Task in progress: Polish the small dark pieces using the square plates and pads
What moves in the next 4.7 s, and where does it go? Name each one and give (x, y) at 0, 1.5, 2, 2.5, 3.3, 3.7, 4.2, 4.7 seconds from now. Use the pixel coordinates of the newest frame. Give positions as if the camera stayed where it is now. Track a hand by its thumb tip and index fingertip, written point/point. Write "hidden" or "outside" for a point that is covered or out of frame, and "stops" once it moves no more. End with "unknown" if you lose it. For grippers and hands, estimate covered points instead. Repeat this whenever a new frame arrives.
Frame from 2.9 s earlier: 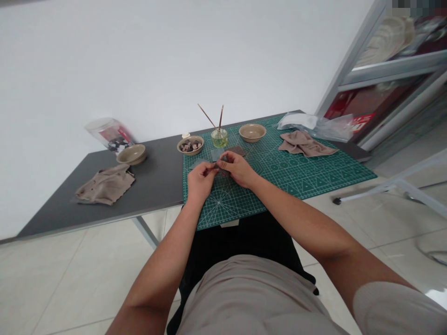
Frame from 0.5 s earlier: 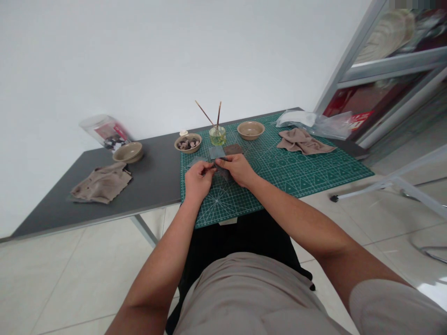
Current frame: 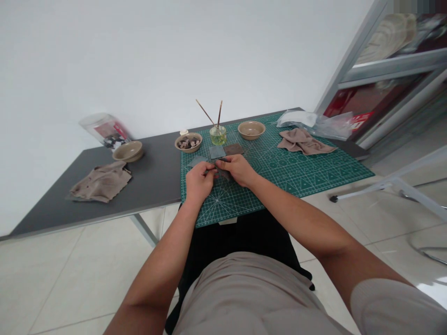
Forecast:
left hand: (214, 171)/(215, 172) (216, 169)/(213, 169) (212, 163)/(207, 163) (212, 167)/(215, 162) stops
right hand: (214, 164)/(215, 168) (216, 163)/(216, 168) (217, 154)/(219, 159) (214, 160)/(217, 159) (213, 161)/(217, 166) (213, 161)/(218, 166) (213, 159)/(218, 165) (213, 163)/(214, 165)

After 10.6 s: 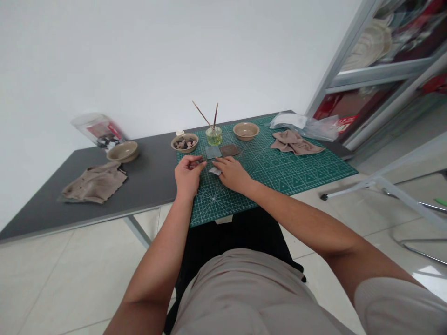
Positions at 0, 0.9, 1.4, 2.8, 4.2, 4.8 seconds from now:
small dark stick-shaped piece: (201, 162) (206, 162) (213, 158) (216, 171) (220, 167) (221, 168)
left hand: (205, 163)/(201, 159) (207, 166)/(205, 160) (206, 166)/(210, 162) (215, 177)/(216, 176) (215, 177)/(219, 169) (213, 176)/(218, 170)
right hand: (220, 171)/(212, 162) (210, 164)/(206, 158) (222, 159)/(220, 156) (217, 176)/(218, 176) (222, 170)/(222, 171) (223, 171)/(223, 172)

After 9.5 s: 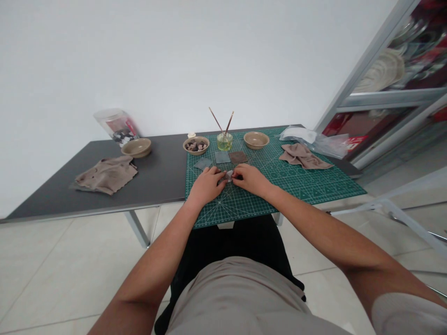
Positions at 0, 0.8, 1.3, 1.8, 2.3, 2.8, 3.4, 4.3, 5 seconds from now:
small dark stick-shaped piece: (233, 175) (235, 173) (234, 175) (232, 174) (240, 163) (241, 168) (218, 171) (206, 168) (207, 170)
left hand: (226, 181)/(227, 173) (226, 181)/(227, 174) (225, 180)/(229, 173) (225, 180)/(229, 173) (225, 180)/(230, 174) (228, 183)/(225, 173) (220, 177)/(221, 175) (212, 171)/(208, 167) (214, 173)/(210, 169)
right hand: (234, 180)/(235, 182) (236, 177)/(237, 179) (234, 178)/(235, 180) (232, 177)/(234, 180) (237, 166)/(239, 163) (241, 173)/(237, 167) (219, 177)/(223, 169) (223, 170)/(224, 167) (232, 176)/(231, 173)

